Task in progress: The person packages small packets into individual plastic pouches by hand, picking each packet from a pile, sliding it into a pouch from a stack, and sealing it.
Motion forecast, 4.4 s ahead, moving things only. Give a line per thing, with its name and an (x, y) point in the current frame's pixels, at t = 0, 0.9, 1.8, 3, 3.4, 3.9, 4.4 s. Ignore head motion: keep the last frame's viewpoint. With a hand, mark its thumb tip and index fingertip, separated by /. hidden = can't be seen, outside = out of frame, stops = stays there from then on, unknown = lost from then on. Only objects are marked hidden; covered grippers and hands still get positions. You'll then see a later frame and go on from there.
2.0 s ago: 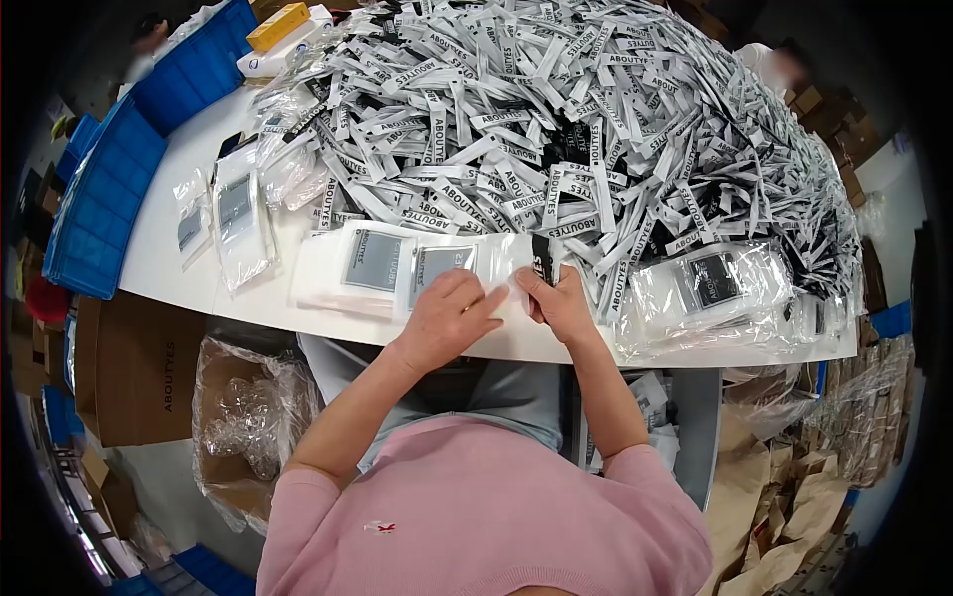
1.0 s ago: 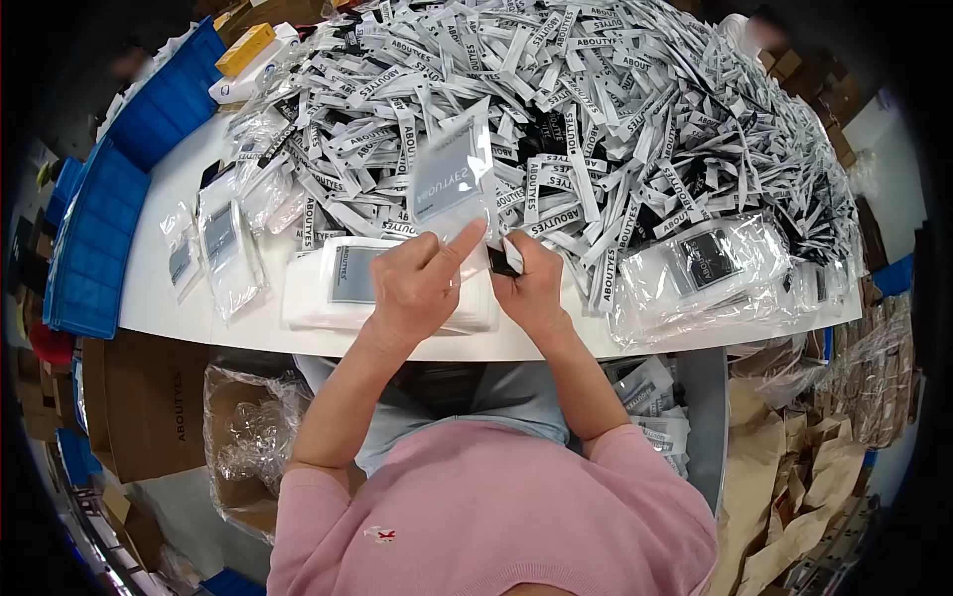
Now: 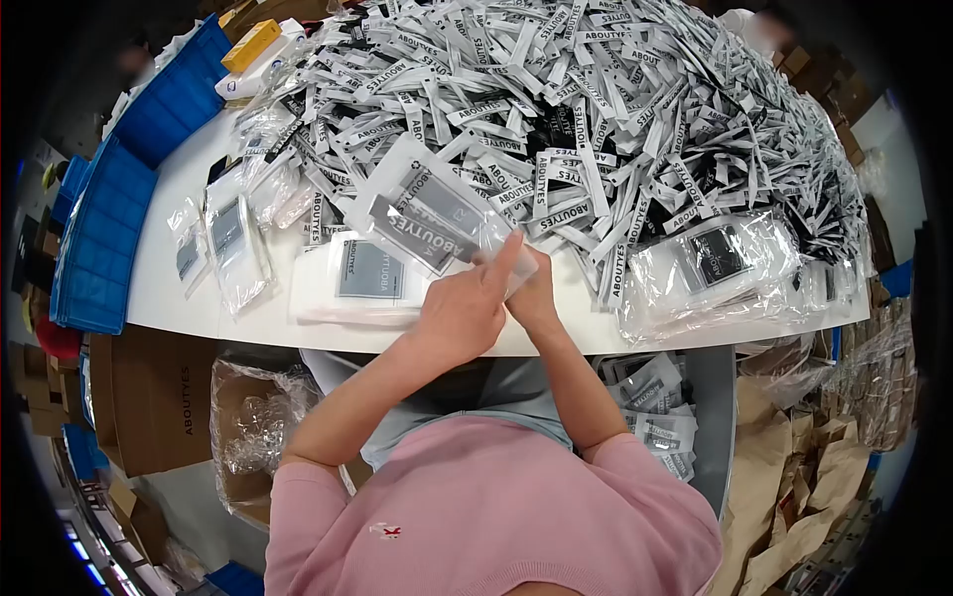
frosted plastic pouch with grey label: (439, 218) (431, 313) hidden hidden hidden hidden hidden
black and white ABOUTYES packets: (427, 234) (432, 328) hidden hidden hidden hidden hidden
frosted plastic pouch with grey label: (375, 273) (375, 273) (375, 273) (375, 273) (401, 251) (431, 256) (440, 228)
black and white ABOUTYES packets: hidden hidden hidden (589, 103) (530, 271) (511, 250) (461, 280)
left hand: (490, 303)/(514, 236) (452, 251)/(438, 258) (429, 319)/(428, 267) (419, 319)/(416, 280) (384, 275)/(384, 282) (472, 311)/(473, 284) (450, 284)/(461, 261)
right hand: (495, 259)/(488, 249) (487, 288)/(488, 289) (587, 174)/(596, 149) (608, 64)/(600, 77) (506, 268)/(515, 271) (484, 265)/(485, 275) (465, 287)/(468, 270)

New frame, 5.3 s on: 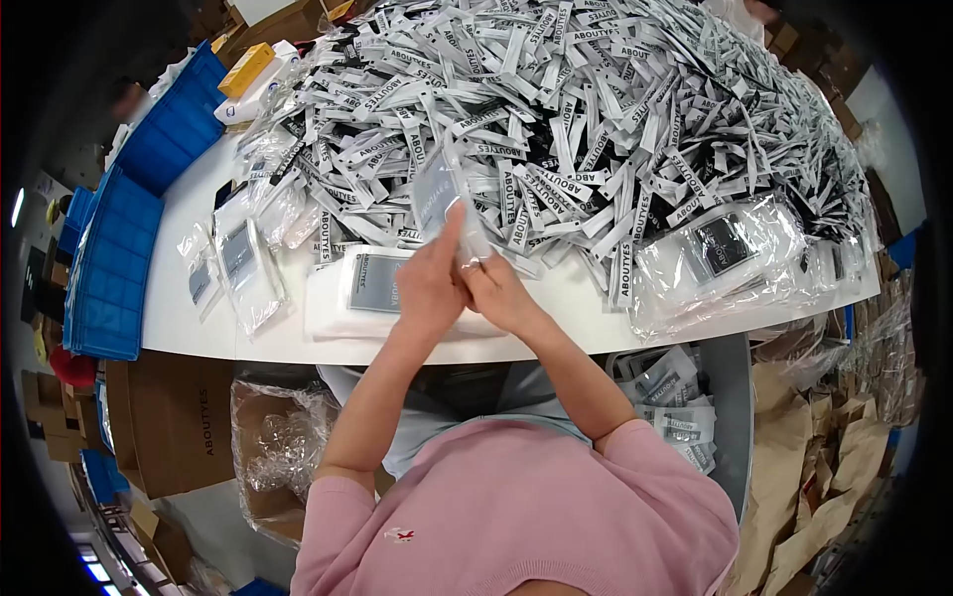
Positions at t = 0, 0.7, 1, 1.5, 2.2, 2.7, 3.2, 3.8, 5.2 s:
frosted plastic pouch with grey label: (445, 201) (459, 245) (426, 279) (437, 308) hidden hidden hidden hidden hidden
black and white ABOUTYES packets: (465, 250) (430, 281) (414, 295) (443, 323) hidden hidden hidden hidden hidden
frosted plastic pouch with grey label: (380, 283) (380, 283) (380, 283) (380, 283) (380, 283) (380, 283) (380, 283) (412, 267) (397, 192)
black and white ABOUTYES packets: hidden hidden hidden hidden hidden hidden (540, 137) (548, 275) (494, 242)
left hand: (453, 260)/(461, 208) (451, 247)/(486, 177) (437, 245)/(437, 238) (444, 250)/(436, 251) (431, 329)/(431, 288) (429, 327)/(425, 297) (429, 327)/(423, 297) (405, 285)/(408, 272) (420, 249)/(432, 204)
right hand: (462, 262)/(449, 264) (477, 262)/(470, 255) (485, 259)/(475, 263) (482, 279)/(488, 280) (616, 266)/(617, 250) (563, 141)/(565, 141) (549, 160)/(548, 148) (532, 268)/(539, 281) (479, 254)/(490, 237)

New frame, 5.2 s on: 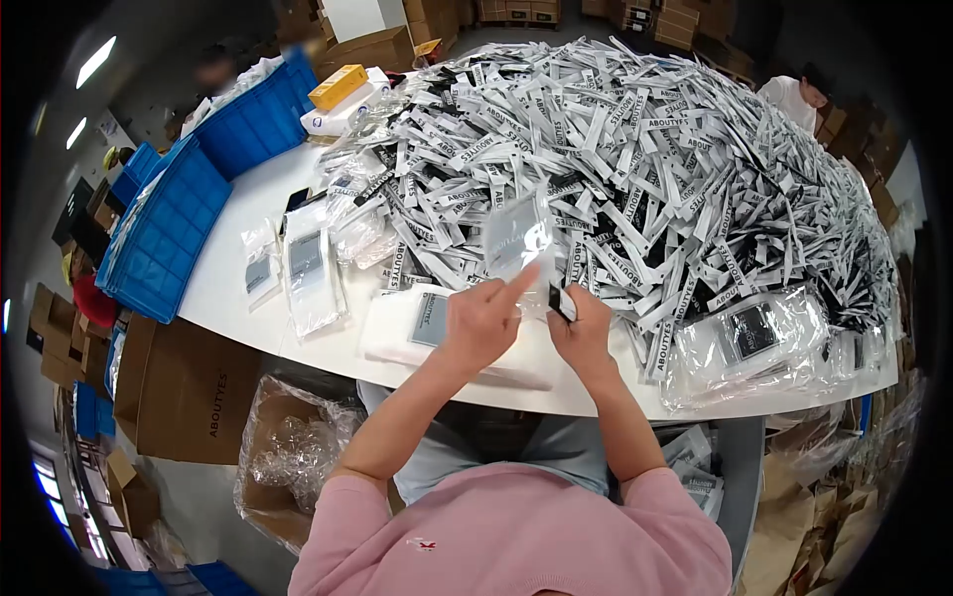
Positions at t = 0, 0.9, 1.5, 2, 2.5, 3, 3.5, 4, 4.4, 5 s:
frosted plastic pouch with grey label: (520, 246) (496, 253) (492, 270) (505, 272) (503, 296) (503, 370) (470, 385) (486, 386) (500, 399) hidden
black and white ABOUTYES packets: (561, 302) (505, 270) (508, 283) (509, 278) (508, 294) (488, 378) (464, 394) (482, 396) (498, 404) hidden
left hand: (498, 296)/(520, 259) (521, 317)/(532, 265) (491, 280)/(490, 269) (507, 301)/(508, 276) (450, 258)/(450, 249) (493, 360)/(511, 331) (491, 357)/(483, 351) (503, 337)/(492, 345) (521, 373)/(510, 364) (477, 377)/(478, 346)
right hand: (546, 310)/(558, 297) (527, 308)/(521, 315) (529, 326)/(528, 314) (538, 315)/(535, 303) (532, 347)/(526, 335) (522, 364)/(517, 363) (528, 370)/(521, 370) (527, 361)/(531, 367) (537, 369)/(537, 368) (715, 375)/(716, 368)

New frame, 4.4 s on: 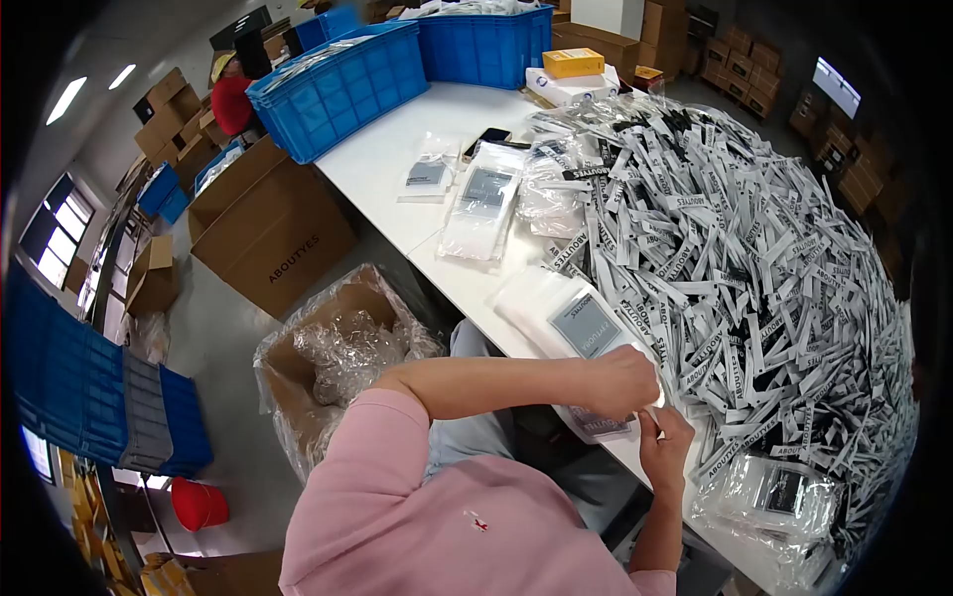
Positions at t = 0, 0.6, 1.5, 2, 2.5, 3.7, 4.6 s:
frosted plastic pouch with grey label: (585, 326) (585, 326) (585, 326) (585, 326) (596, 337) (642, 342) (698, 312)
black and white ABOUTYES packets: hidden hidden hidden (789, 318) (700, 423) (693, 384) (707, 360)
left hand: (634, 409)/(630, 396) (584, 389)/(606, 365) (595, 394)/(614, 367) (597, 392)/(614, 369) (601, 349)/(595, 347) (656, 398)/(671, 358) (667, 331)/(709, 319)
right hand: (647, 414)/(648, 413) (749, 506)/(751, 502) (733, 346)/(730, 331) (782, 315)/(772, 329) (689, 404)/(685, 413) (670, 375)/(668, 383) (685, 365)/(695, 370)

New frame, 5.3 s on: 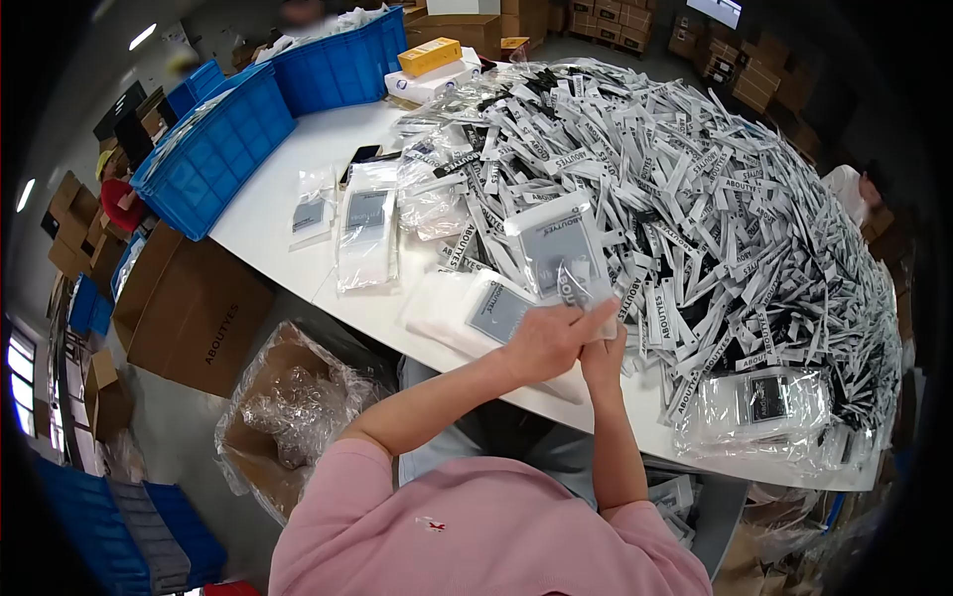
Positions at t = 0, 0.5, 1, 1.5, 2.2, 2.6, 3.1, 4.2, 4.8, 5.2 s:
frosted plastic pouch with grey label: (564, 259) (550, 275) (561, 338) (530, 386) (646, 436) hidden hidden hidden hidden hidden
black and white ABOUTYES packets: (573, 294) (547, 284) (535, 340) (521, 398) (639, 442) hidden hidden hidden hidden hidden
frosted plastic pouch with grey label: (500, 311) (500, 311) (500, 311) (500, 311) (500, 311) (500, 311) (500, 311) (533, 333) (562, 304) (613, 307)
black and white ABOUTYES packets: hidden hidden hidden hidden hidden hidden hidden (618, 348) (589, 346) (587, 347)
left hand: (578, 333)/(611, 292) (573, 347)/(610, 310) (570, 317)/(622, 274) (570, 354)/(558, 358) (552, 357)/(542, 349) (538, 372)/(556, 351) unknown
right hand: (590, 310)/(578, 309) (575, 329)/(573, 328) (573, 341)/(566, 333) (571, 366)/(571, 367) (671, 424)/(671, 421) (639, 332)/(644, 328) (653, 230)/(654, 220) (601, 344)/(599, 356) (577, 346)/(583, 341) (570, 338)/(585, 337)

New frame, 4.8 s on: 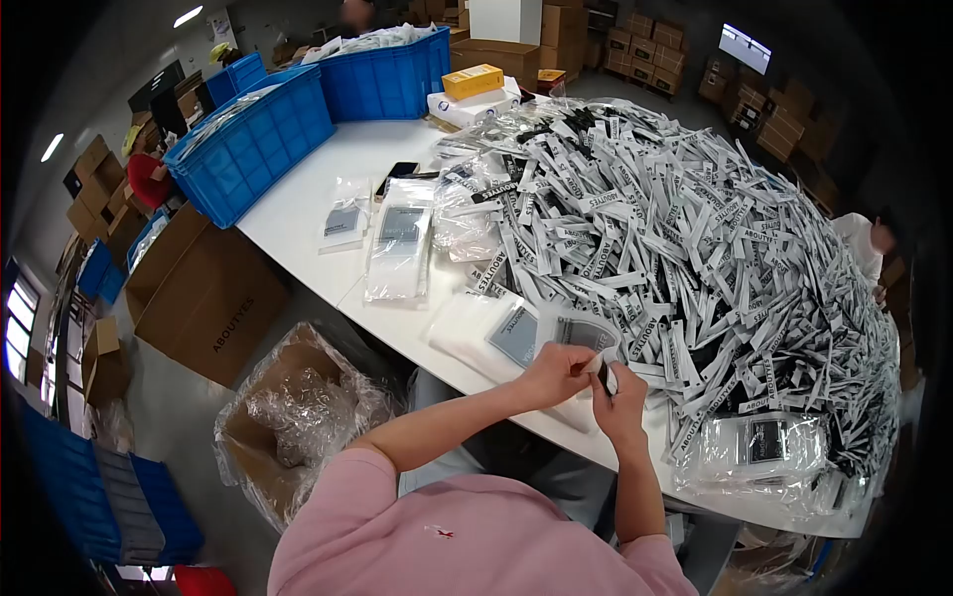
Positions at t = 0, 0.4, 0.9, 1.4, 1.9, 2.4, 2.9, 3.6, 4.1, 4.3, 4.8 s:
frosted plastic pouch with grey label: (581, 337) (629, 342) (604, 308) (582, 305) (582, 315) (573, 319) (563, 367) (527, 387) (561, 403) (572, 416) hidden
black and white ABOUTYES packets: (606, 377) (606, 377) (607, 340) (577, 325) (578, 328) (566, 331) (551, 376) (530, 400) (562, 415) (575, 421) hidden
left hand: (587, 372)/(589, 371) (583, 357)/(597, 340) (593, 362)/(632, 331) (577, 355)/(605, 315) (567, 365)/(599, 321) (585, 379)/(611, 352) (576, 351)/(615, 312) (560, 370)/(553, 367) (576, 369)/(571, 372) (595, 400)/(589, 394) (556, 401)/(576, 372)
right hand: (595, 376)/(601, 372) (590, 367)/(604, 368) (603, 349)/(596, 348) (585, 359)/(584, 355) (589, 364)/(589, 365) (593, 364)/(594, 365) (585, 374)/(580, 362) (578, 385)/(568, 389) (590, 398)/(592, 404) (602, 407)/(605, 406) (677, 378)/(683, 370)

